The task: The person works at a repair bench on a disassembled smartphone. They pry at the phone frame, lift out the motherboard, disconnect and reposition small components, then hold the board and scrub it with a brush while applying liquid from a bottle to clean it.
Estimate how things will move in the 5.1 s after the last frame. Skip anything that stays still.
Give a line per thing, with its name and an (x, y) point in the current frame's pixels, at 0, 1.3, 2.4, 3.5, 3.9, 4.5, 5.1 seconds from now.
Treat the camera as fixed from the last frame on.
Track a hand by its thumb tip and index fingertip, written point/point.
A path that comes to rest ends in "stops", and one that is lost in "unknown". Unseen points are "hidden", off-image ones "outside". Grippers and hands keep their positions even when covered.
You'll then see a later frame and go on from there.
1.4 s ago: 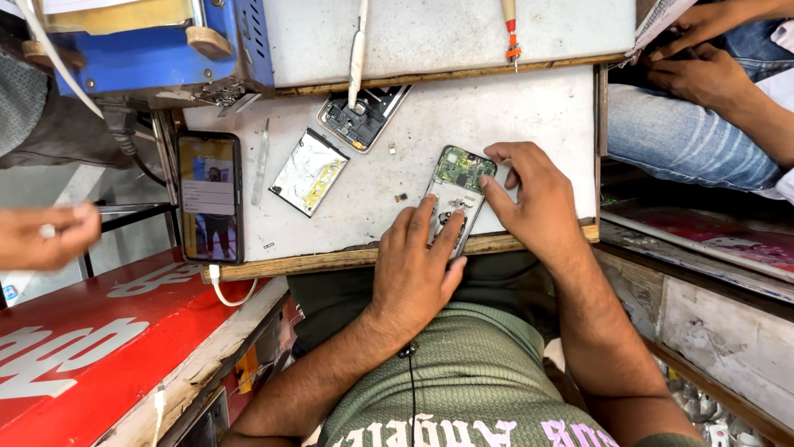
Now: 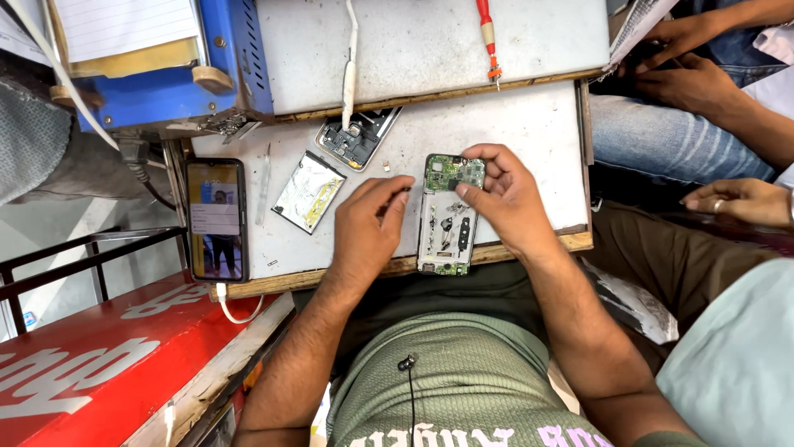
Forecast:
open smartphone frame: (450, 215) (448, 224) (440, 217) (435, 223) stops
green motherboard: (454, 174) (459, 181) (440, 201) (449, 187) (448, 193) (441, 204) (441, 204)
left hand: (403, 196)/(407, 179) (444, 199)/(447, 167) (403, 183)/(408, 175) (422, 194)/(428, 177) (427, 201)/(428, 180) (415, 203)/(422, 188) (418, 206)/(423, 192)
right hand: (460, 189)/(465, 156) (454, 201)/(463, 152) (454, 206)/(457, 199) (453, 195)/(454, 182) (455, 199)/(456, 191) (463, 207)/(451, 203) (458, 203)/(451, 202)

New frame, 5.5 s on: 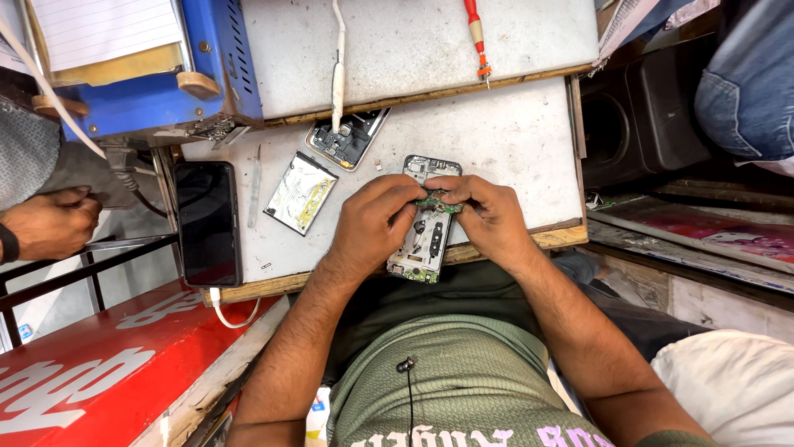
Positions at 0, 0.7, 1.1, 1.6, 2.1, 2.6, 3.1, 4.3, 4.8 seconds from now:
open smartphone frame: (426, 221) (428, 223) (429, 225) (432, 230) (432, 226) (434, 217) (435, 223) (446, 228) (449, 228)
green motherboard: (438, 202) (444, 203) (446, 202) (449, 192) (443, 183) (400, 168) (431, 180) (438, 189) (440, 188)
left hand: (414, 205)/(418, 192) (420, 205)/(422, 194) (425, 204)/(423, 192) (431, 202)/(425, 182) (431, 210)/(422, 165) (391, 194)/(375, 151) (413, 204)/(410, 157) (425, 218)/(415, 171) (428, 212)/(421, 168)
right hand: (457, 202)/(448, 200) (454, 200)/(452, 200) (451, 198)/(454, 198) (448, 197)/(450, 185) (449, 191)/(451, 158) (447, 201)/(455, 147) (449, 205)/(456, 146) (458, 205)/(459, 145) (462, 202)/(466, 142)

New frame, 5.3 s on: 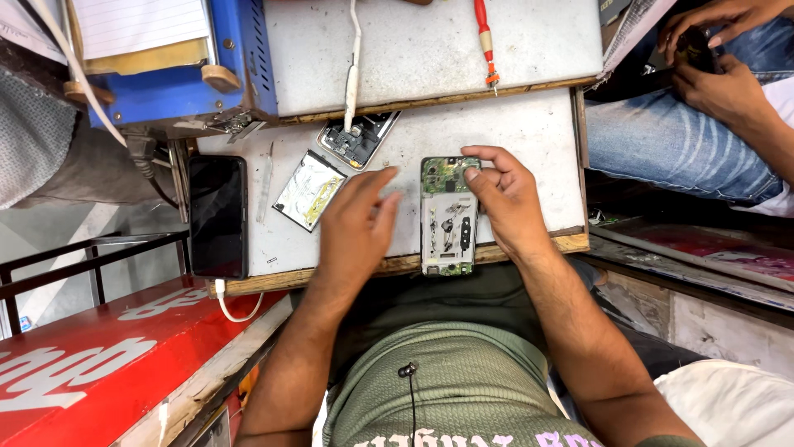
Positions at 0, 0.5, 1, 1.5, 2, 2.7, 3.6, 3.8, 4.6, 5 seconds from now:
green motherboard: (449, 175) (451, 169) (449, 177) (449, 178) (454, 180) (455, 187) (452, 202) stops
left hand: (394, 198)/(390, 168) (272, 229)/(265, 212) (328, 185)/(323, 165) (398, 174)/(396, 166) (434, 182)/(441, 167) (437, 181)/(440, 175) (432, 197)/(439, 184) (429, 214)/(437, 202) (436, 210)/(439, 197) (435, 208)/(436, 197)
right hand: (469, 175)/(463, 154) (468, 176)/(471, 148) (469, 186)/(469, 156) (471, 188)/(470, 157) (457, 202)/(464, 158) (449, 207)/(455, 164) (453, 204)/(458, 195) stops

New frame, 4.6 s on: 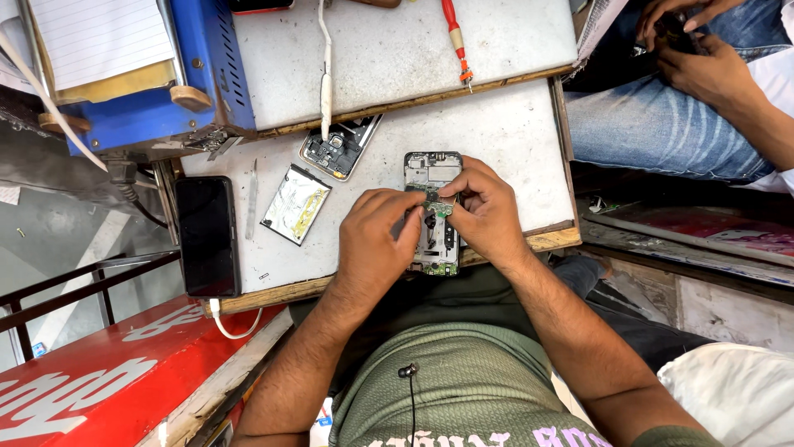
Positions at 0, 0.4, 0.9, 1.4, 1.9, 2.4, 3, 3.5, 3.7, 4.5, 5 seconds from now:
green motherboard: (433, 201) (431, 200) (430, 199) (431, 200) (432, 201) (430, 203) (429, 201) (431, 203) (433, 202) (430, 178) (435, 166)
left hand: (418, 210)/(420, 195) (417, 208)/(418, 196) (421, 215)/(423, 201) (426, 216)/(424, 204) (422, 218)/(420, 205) (423, 224)/(421, 208) (417, 219)/(415, 204) (417, 211)/(416, 197) (415, 206)/(418, 194) (27, 201)/(11, 191) outside
right hand: (437, 201)/(443, 195) (438, 201)/(443, 198) (439, 200)/(443, 197) (436, 201)/(443, 198) (437, 201)/(443, 197) (438, 201)/(443, 199) (440, 201)/(443, 197) (438, 202)/(442, 199) (441, 204)/(441, 197) (432, 180)/(428, 166) (442, 158)/(430, 152)

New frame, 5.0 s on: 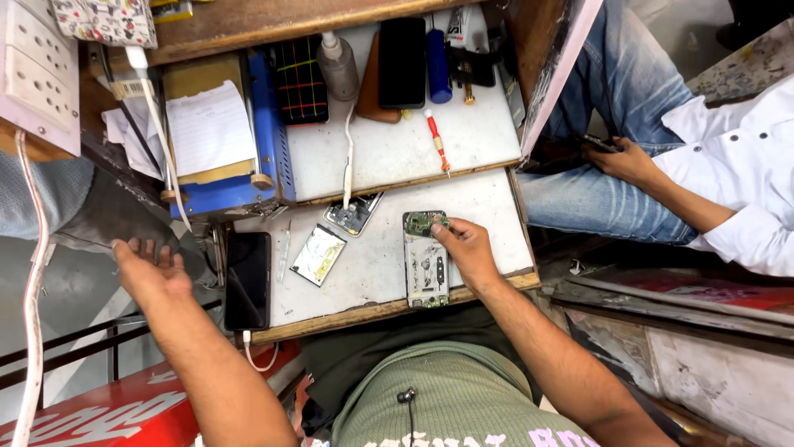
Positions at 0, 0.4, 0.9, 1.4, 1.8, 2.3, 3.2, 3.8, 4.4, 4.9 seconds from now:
green motherboard: (424, 225) (427, 224) (423, 223) (418, 222) (416, 223) (419, 220) (419, 224) (418, 228) (399, 225) (385, 239)
left hand: (94, 225)/(124, 220) (127, 235)/(125, 235) (93, 244)/(116, 242) (137, 227)/(135, 227) (400, 250)/(394, 246) (271, 221)/(276, 239) (8, 141)/(34, 154) (358, 249)/(351, 226) (393, 248)/(377, 217) (383, 258)/(367, 228)
right hand: (428, 220)/(420, 216) (434, 214)/(421, 215) (437, 210)/(423, 212) (434, 211)/(419, 214) (430, 212)/(418, 216) (433, 211)/(420, 215) (431, 216)/(418, 218) (432, 211)/(419, 215) (431, 228)/(420, 221) (431, 241)/(430, 212)

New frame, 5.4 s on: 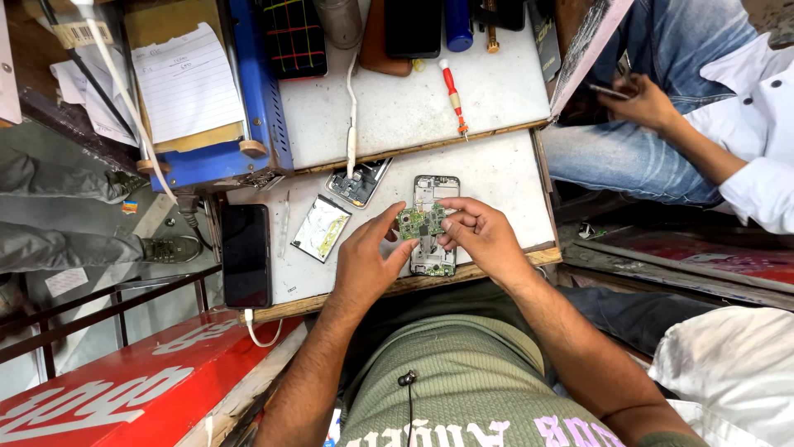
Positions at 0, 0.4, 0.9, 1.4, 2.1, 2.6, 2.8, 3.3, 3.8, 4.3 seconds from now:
green motherboard: (422, 222) (448, 230) (471, 199) (466, 185) (464, 182) (465, 184) (465, 187) (461, 196) (453, 212) (452, 216)
white toothbrush: (354, 120) (354, 120) (347, 142) (450, 226) (447, 228) (444, 229) (453, 238) (385, 232) (365, 224) (371, 231)
left hand: (417, 245)/(402, 203) (427, 244)/(412, 200) (358, 174)/(341, 150) (422, 254)/(432, 221) (424, 257)/(433, 224) (421, 263)/(432, 231) (427, 265)/(436, 230) (384, 247)/(385, 213) (360, 243)/(349, 221) (362, 248)/(350, 231)
right hand: (447, 222)/(437, 204) (474, 189)/(428, 187) (494, 169)/(461, 161) (505, 153)/(456, 148) (508, 150)/(460, 143) (507, 152)/(463, 150) (506, 154)/(464, 151) (493, 161)/(458, 159) (490, 170)/(441, 173) (489, 173)/(440, 180)

